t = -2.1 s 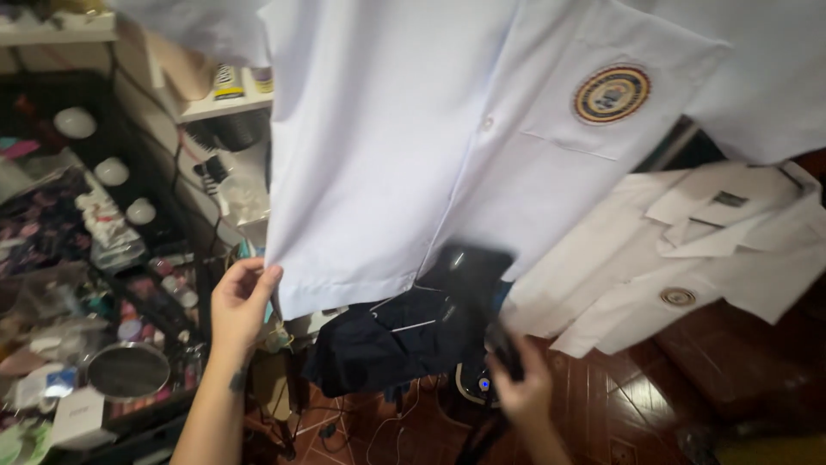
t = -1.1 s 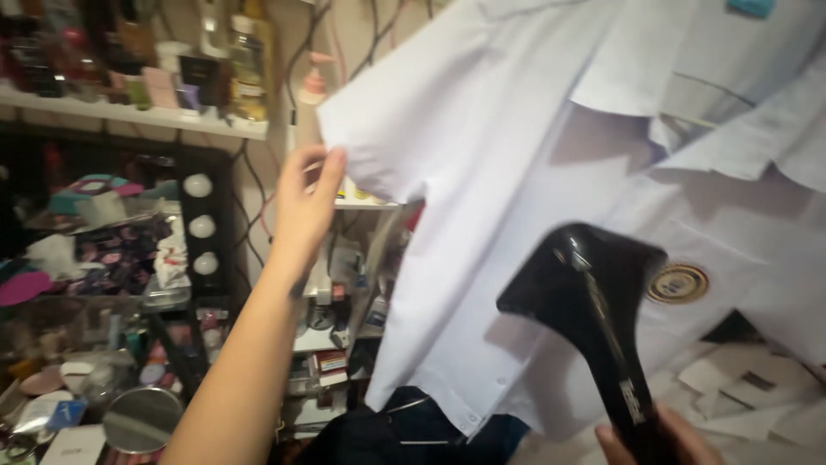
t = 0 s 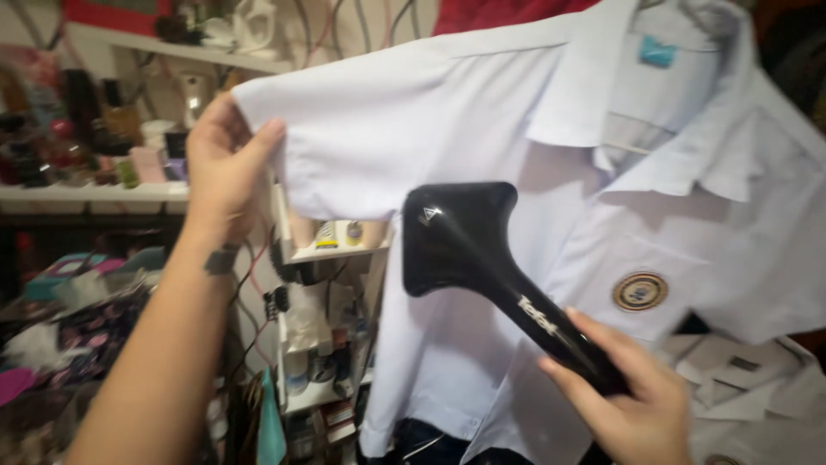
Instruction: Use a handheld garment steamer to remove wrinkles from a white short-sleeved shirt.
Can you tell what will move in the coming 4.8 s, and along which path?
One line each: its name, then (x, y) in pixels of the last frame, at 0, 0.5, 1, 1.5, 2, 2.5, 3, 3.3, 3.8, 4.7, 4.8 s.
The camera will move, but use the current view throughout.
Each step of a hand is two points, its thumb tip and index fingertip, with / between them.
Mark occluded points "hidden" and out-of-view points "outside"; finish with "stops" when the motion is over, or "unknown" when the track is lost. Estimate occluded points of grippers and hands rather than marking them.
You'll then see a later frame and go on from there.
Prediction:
black handheld garment steamer head: (497, 274) (670, 112) (508, 256) (545, 230) (681, 313) (678, 281) (681, 296) (707, 300) (780, 295) outside outside
white short-sleeved shirt on white hanger: (568, 232) (537, 249) (552, 249) (509, 255) (545, 253) (541, 251) (541, 251) (531, 261) (594, 264) (616, 263) (617, 263)
left hand: (283, 124)/(268, 96) (281, 129)/(268, 100) (271, 123)/(247, 82) (275, 126)/(246, 83) (279, 127)/(257, 97) (348, 257)/(347, 247) (737, 359)/(714, 325) (765, 371)/(743, 343) outside/(817, 338) outside outside
right hand: (558, 363)/(586, 314) (696, 219)/(749, 170) (562, 351)/(597, 302) (564, 323)/(600, 285) (681, 416)/(734, 388) (684, 380)/(740, 348) (817, 410)/outside outside outside outside outside

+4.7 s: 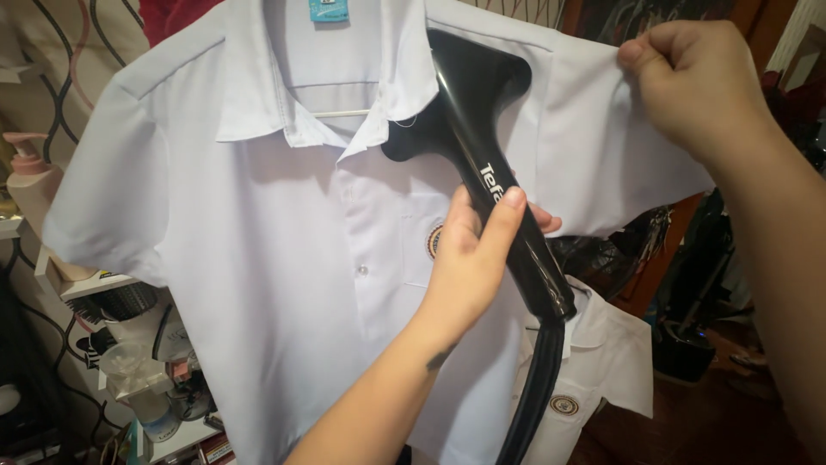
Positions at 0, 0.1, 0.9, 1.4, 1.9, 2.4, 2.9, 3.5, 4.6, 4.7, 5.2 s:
black handheld garment steamer head: (478, 155) (479, 153) (546, 206) (523, 156) (500, 109) (391, 345) (365, 288) (349, 331) (361, 455) (387, 453) (429, 448)
white short-sleeved shirt on white hanger: (351, 239) (350, 238) (317, 239) (317, 239) (317, 239) (332, 243) (296, 240) (313, 240) (329, 256) (327, 258) (337, 247)
left hand: (513, 194)/(516, 192) (513, 190)/(516, 189) (585, 277)/(571, 258) (512, 302)/(500, 241) (170, 320)/(161, 301) (156, 365)/(159, 360) (144, 363)/(147, 356) (136, 360)/(139, 354) (136, 362)/(139, 355) (133, 363)/(119, 352) (308, 345)/(308, 328)
right hand: (626, 56)/(627, 63) (621, 83)/(625, 76) (568, 337)/(581, 265) (549, 254)/(581, 193) (533, 196)/(559, 136) (439, 409)/(449, 366) (407, 357)/(423, 310) (375, 407)/(390, 368) outside outside outside

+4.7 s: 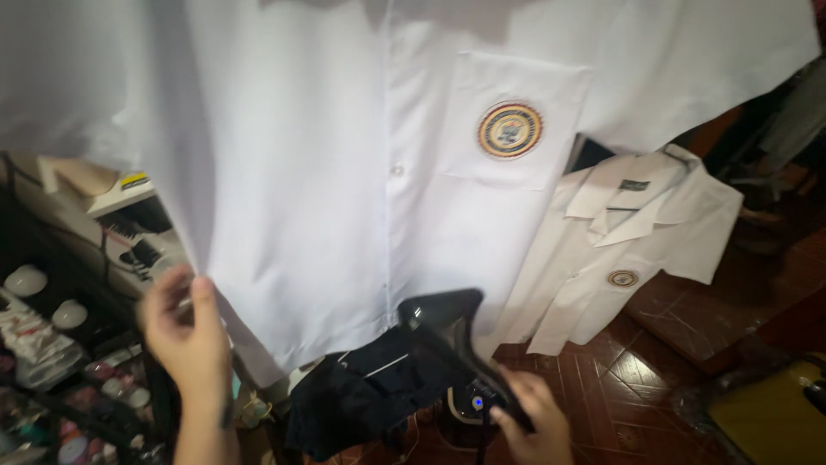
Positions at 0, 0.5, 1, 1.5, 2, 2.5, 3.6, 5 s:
black handheld garment steamer head: (458, 349) (491, 342) (519, 322) (490, 319) (503, 276) (527, 288) (533, 314) (705, 187)
white short-sleeved shirt on white hanger: (387, 155) (402, 140) (379, 146) (361, 148) (351, 158) (332, 159) (355, 168) (344, 161)
left hand: (196, 282)/(177, 272) (384, 254)/(379, 236) (370, 265)/(362, 261) (295, 289)/(284, 279) (243, 303)/(245, 288) (227, 311)/(235, 295) (318, 304)/(317, 290) (292, 297)/(287, 286)
right hand: (492, 408)/(501, 369) (527, 404)/(534, 366) (561, 385)/(573, 345) (553, 367)/(554, 324) (580, 329)/(574, 280) (631, 336)/(625, 275) (619, 375)/(611, 322) (765, 291)/(796, 227)

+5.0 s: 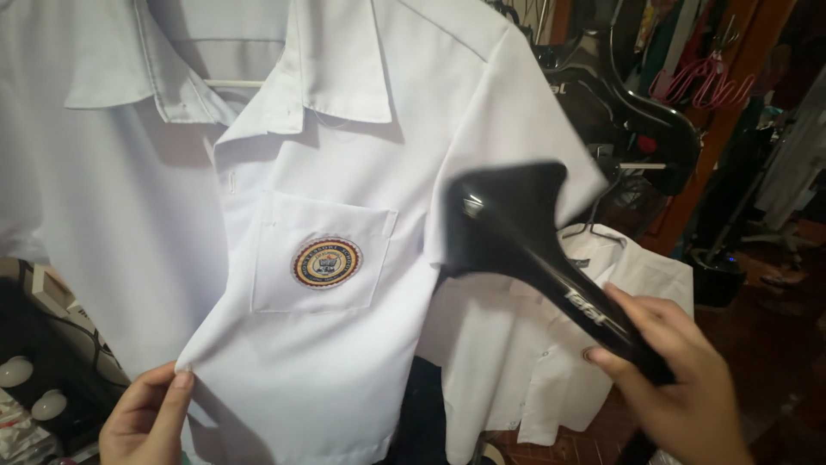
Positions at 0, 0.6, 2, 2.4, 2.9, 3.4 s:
black handheld garment steamer head: (536, 256) (563, 163) (578, 201) (520, 263) (529, 219) (506, 241)
white short-sleeved shirt on white hanger: (245, 245) (244, 239) (239, 237) (226, 227) stops
left hand: (188, 377)/(187, 365) (219, 382)/(221, 367) (178, 373)/(180, 369) (170, 366)/(171, 364) (174, 368)/(176, 364) (175, 371)/(176, 367)
right hand: (593, 354)/(612, 290) (589, 292)/(634, 214) (598, 296)/(635, 242) (568, 351)/(586, 297) (571, 320)/(591, 266) (566, 322)/(585, 262)

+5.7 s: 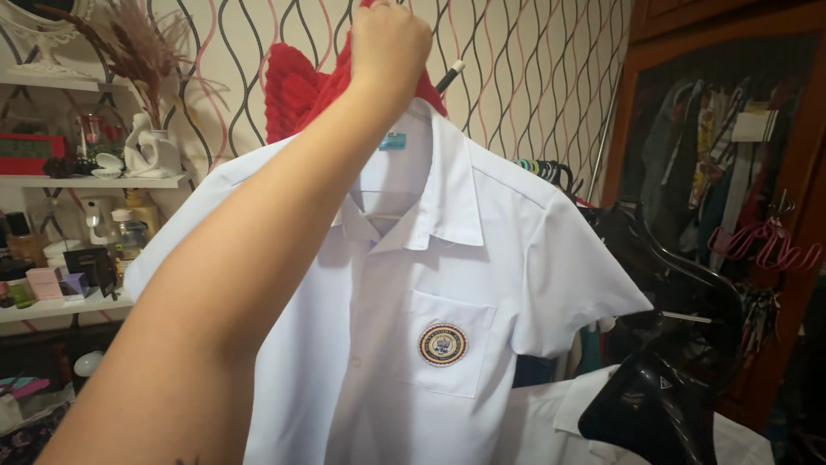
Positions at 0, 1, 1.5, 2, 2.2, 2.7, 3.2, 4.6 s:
black handheld garment steamer head: hidden hidden hidden (382, 439) (318, 460) outside (331, 437) (459, 414)
white short-sleeved shirt on white hanger: (381, 316) (381, 348) outside outside outside outside outside (377, 452)
left hand: (401, 35)/(403, 40) (301, 58)/(304, 63) (225, 153)/(209, 198) (126, 236)/(113, 252) (197, 281)/(193, 285) (277, 288)/(289, 286) (339, 255)/(350, 256) (414, 224)/(426, 232)

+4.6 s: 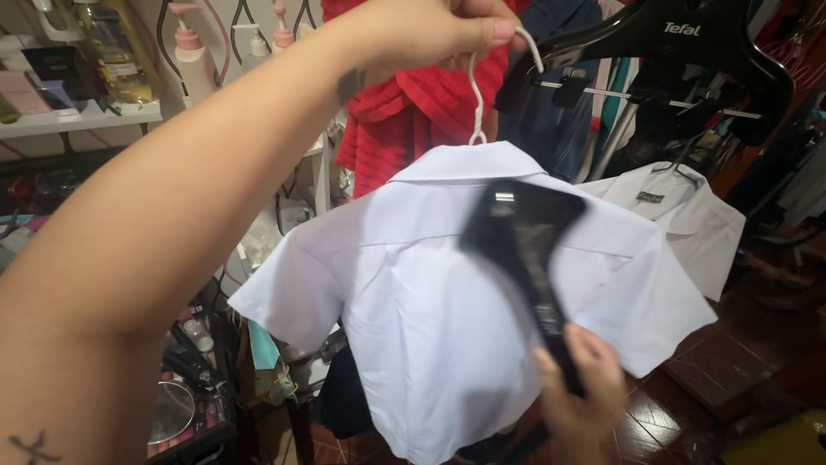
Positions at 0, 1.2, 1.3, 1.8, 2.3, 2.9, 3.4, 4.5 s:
black handheld garment steamer head: (532, 265) (527, 279) (460, 275) (372, 298) (473, 257) (445, 267) (370, 292) (601, 290)
white short-sleeved shirt on white hanger: (458, 304) (444, 311) (438, 315) (453, 305) (434, 314) (431, 315) (451, 308) (440, 297)
left hand: (511, 34)/(519, 47) (512, 41)/(518, 53) (512, 46)/(517, 56) (512, 53)/(512, 62) (514, 62)/(517, 72) (513, 71)/(517, 80) (512, 58)/(516, 66) (513, 45)/(518, 55)
right hand: (537, 350)/(571, 332) (531, 371)/(565, 348) (488, 366)/(519, 342) (425, 369)/(431, 334) (504, 344)/(533, 309) (482, 355)/(503, 324) (431, 368)/(440, 336) (586, 380)/(615, 363)

